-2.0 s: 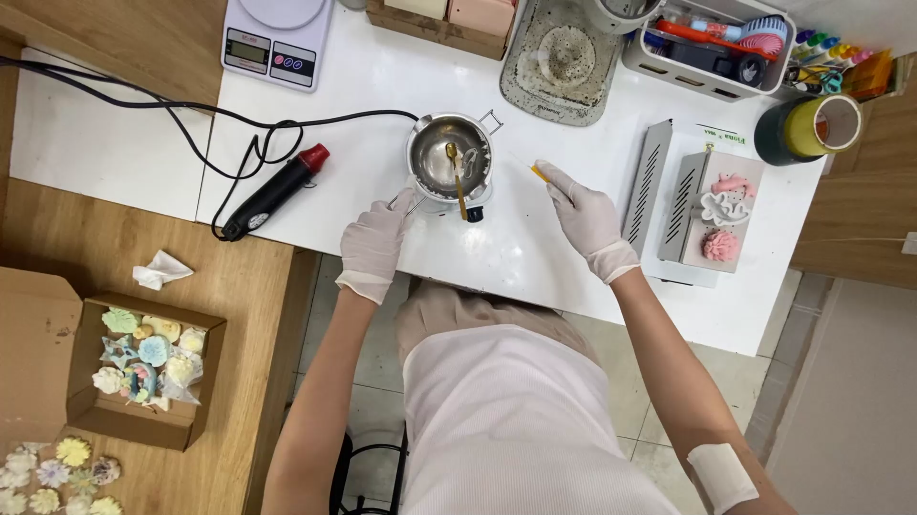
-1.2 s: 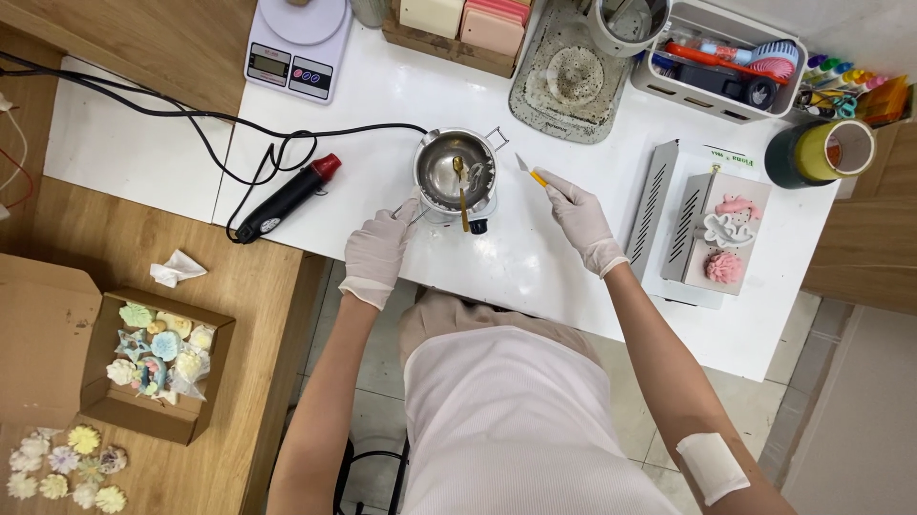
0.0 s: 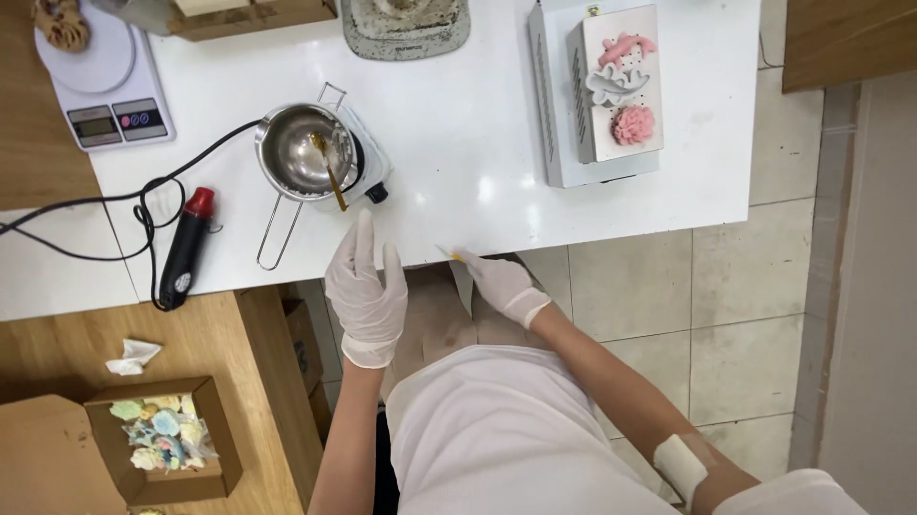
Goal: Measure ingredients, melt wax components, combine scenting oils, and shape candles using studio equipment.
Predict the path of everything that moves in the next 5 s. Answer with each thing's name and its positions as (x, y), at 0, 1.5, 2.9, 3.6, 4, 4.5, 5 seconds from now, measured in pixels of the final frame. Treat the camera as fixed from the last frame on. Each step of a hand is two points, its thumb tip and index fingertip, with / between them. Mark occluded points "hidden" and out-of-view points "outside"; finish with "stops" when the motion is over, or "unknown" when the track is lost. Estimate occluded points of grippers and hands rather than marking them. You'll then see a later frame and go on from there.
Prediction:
yellow-handled scraper tool: (457, 257) (534, 178) (338, 49) (595, 228) (633, 221) (640, 204) (698, 177)
stacked white vented boxes with silicone molds: (599, 89) (599, 89) (599, 89) (599, 89) (599, 89) (599, 89) (677, 68)
left hand: (383, 247)/(359, 213) (540, 192)/(515, 155) (260, 165)/(271, 160) (320, 51)/outside outside outside outside
right hand: (473, 269)/(458, 249) (541, 193)/(534, 176) (379, 46)/(339, 39) (600, 245)/(588, 238) (629, 234)/(611, 225) (645, 216)/(630, 204) (688, 197)/(708, 173)

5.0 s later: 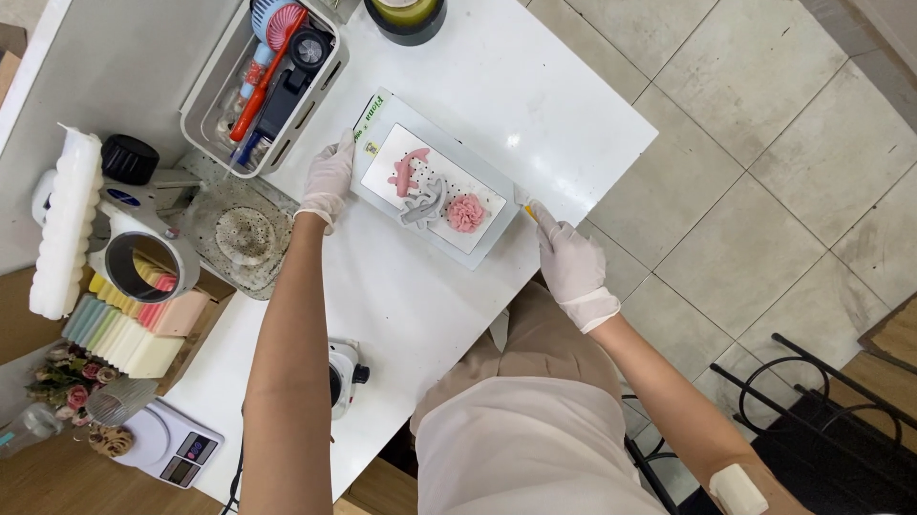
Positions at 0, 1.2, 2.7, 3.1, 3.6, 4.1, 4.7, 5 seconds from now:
yellow-handled scraper tool: (532, 213) (508, 235) (519, 245) (537, 189) (518, 218) (520, 206) (528, 198) (514, 243)
stacked white vented boxes with silicone molds: (434, 182) (415, 156) stops
left hand: (351, 132)/(352, 150) (418, 264)/(449, 268) (434, 214)/(480, 250) (441, 225)/(509, 247) (445, 222)/(507, 209) (441, 227)/(513, 203) (447, 218)/(517, 204) (438, 232)/(511, 214)
right hand: (542, 231)/(534, 204) (524, 241)/(513, 230) (535, 259)/(517, 238) (555, 207)/(539, 187) (534, 234)/(509, 214) (552, 216)/(519, 199) (554, 210)/(528, 194) (532, 248)/(519, 239)

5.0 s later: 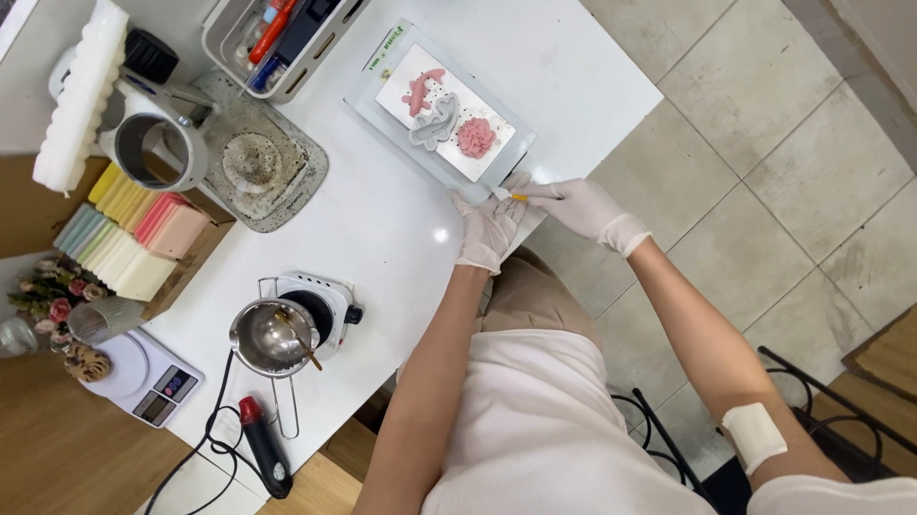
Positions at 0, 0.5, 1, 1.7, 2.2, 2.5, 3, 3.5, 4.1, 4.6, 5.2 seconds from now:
yellow-handled scraper tool: (519, 197) (399, 260) (197, 332) (169, 324) (221, 274) (463, 180) (534, 167) hidden hidden hidden hidden
steel melting pot with wire handle: (272, 338) (272, 338) (243, 352) (221, 354) (236, 353) stops
left hand: (444, 184)/(517, 178) (372, 352)/(390, 330) (237, 412)/(251, 407) (217, 398)/(253, 409) (233, 409)/(235, 396) (183, 429)/(141, 416) (420, 224)/(445, 227) (429, 191)/(451, 215) (440, 199)/(449, 221) (447, 202)/(448, 220) (448, 205)/(452, 223)
right hand: (537, 203)/(524, 194) (416, 261)/(404, 258) (209, 328)/(194, 329) (169, 317)/(165, 320) (230, 274)/(217, 268) (459, 196)/(447, 178) (530, 178)/(523, 168) (509, 153)/(504, 154) (512, 143)/(500, 150) (507, 161)/(499, 168) (515, 144)/(518, 155)

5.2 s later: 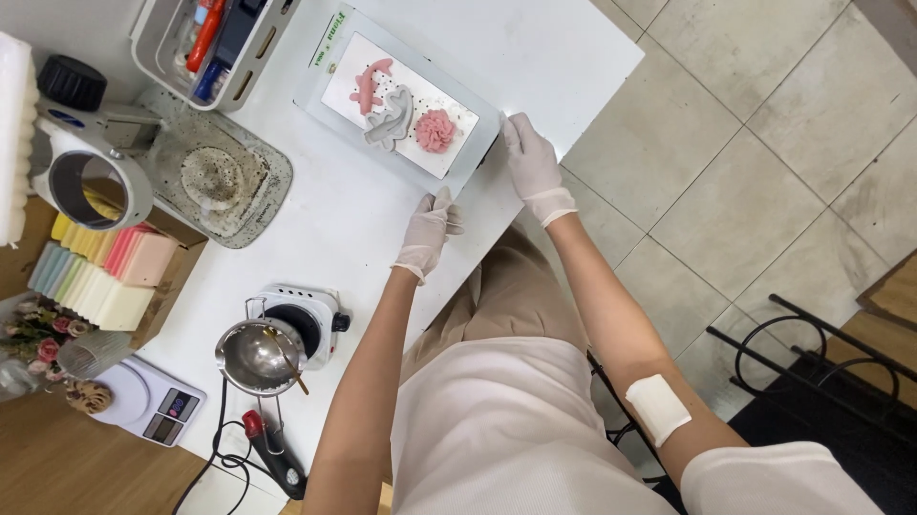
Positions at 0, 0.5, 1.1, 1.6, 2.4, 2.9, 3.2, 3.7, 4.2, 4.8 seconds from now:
yellow-handled scraper tool: hidden hidden hidden hidden (237, 330) (191, 295) (196, 303) (186, 291) (180, 290) (194, 267)
steel melting pot with wire handle: (261, 356) (261, 356) (261, 356) (261, 356) (261, 356) (220, 343) (215, 350) (196, 362) (205, 364) (207, 374)
left hand: (447, 190)/(453, 206) (445, 193)/(454, 208) (450, 191)/(461, 197) (398, 284)/(434, 287) (263, 413)/(243, 391) (214, 396)/(261, 393) (206, 397)/(250, 394) (198, 398)/(239, 404) (214, 398)/(253, 405) (230, 405)/(270, 399)
right hand: (507, 121)/(511, 131) (487, 144)/(496, 146) (486, 130)/(496, 142) (460, 182)/(471, 184) (198, 320)/(229, 335) (182, 304)/(222, 296) (186, 311)/(203, 293) (191, 310)/(179, 290) (185, 311)/(180, 290) (188, 287)/(197, 264)

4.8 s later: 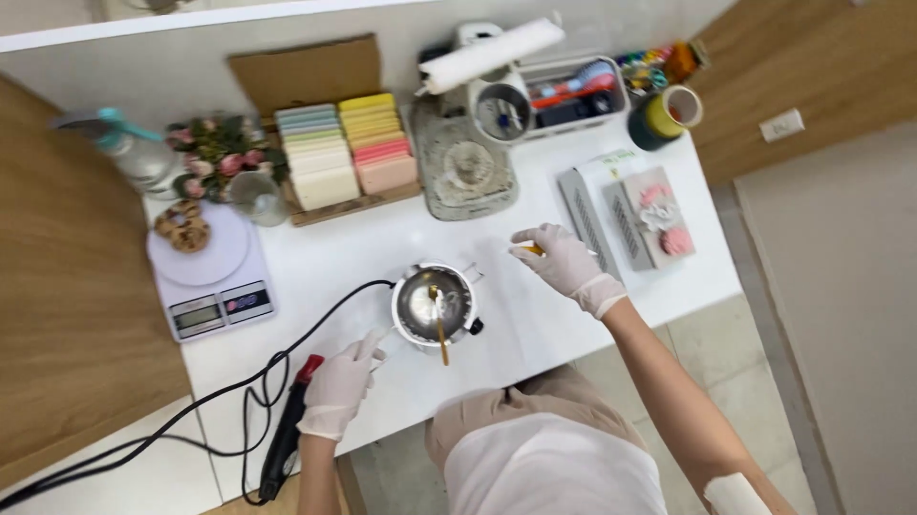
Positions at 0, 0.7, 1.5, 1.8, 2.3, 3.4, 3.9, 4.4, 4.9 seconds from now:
yellow-handled scraper tool: (536, 250) (638, 389) (602, 327) (602, 337) (625, 336) (730, 220) (643, 279) (606, 263) (612, 266)
stacked white vented boxes with silicone molds: (629, 219) (629, 219) (605, 241) (607, 249) (610, 274) (806, 252) stops
left hand: (376, 341)/(383, 364) (612, 295)/(584, 283) (586, 171)/(556, 175) (593, 172)/(555, 182) (552, 213)/(529, 237) (801, 341)/(751, 381) (908, 338)/(896, 301) (793, 332)/(798, 257) (562, 343)/(514, 287)
right hand: (515, 254)/(519, 245) (647, 362)/(629, 353) (607, 299)/(603, 307) (604, 306)/(600, 315) (627, 303)/(621, 316) (726, 228)/(719, 223) (650, 286)/(632, 286) (605, 268)/(591, 264) (614, 270)/(606, 263)

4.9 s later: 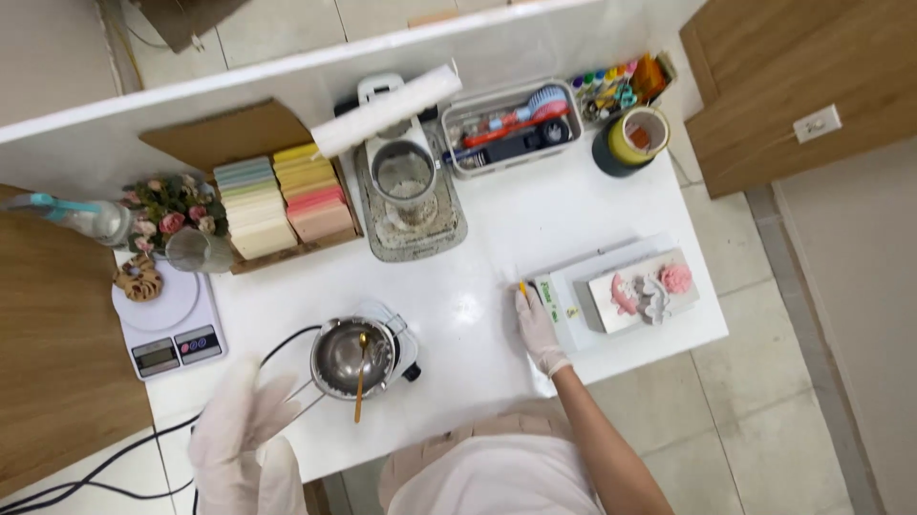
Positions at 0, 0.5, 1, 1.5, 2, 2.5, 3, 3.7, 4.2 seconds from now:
yellow-handled scraper tool: (523, 289) (386, 378) (372, 433) (466, 257) (407, 226) (483, 221) (497, 225) (508, 170) (416, 108)
left hand: (273, 433)/(242, 372) (273, 295)/(215, 264) (190, 282)/(218, 232) (137, 347)/(179, 303) (296, 223)/(319, 218) (302, 221)/(326, 219) (310, 223)/(336, 217) (301, 221)/(327, 216) (365, 146)/(368, 140)
right hand: (521, 294)/(520, 285) (381, 392)/(379, 392) (350, 439)/(370, 448) (469, 267)/(469, 255) (412, 229)/(417, 223) (481, 228)/(484, 220) (493, 233)/(494, 225) (497, 179)/(493, 157) (407, 104)/(421, 109)

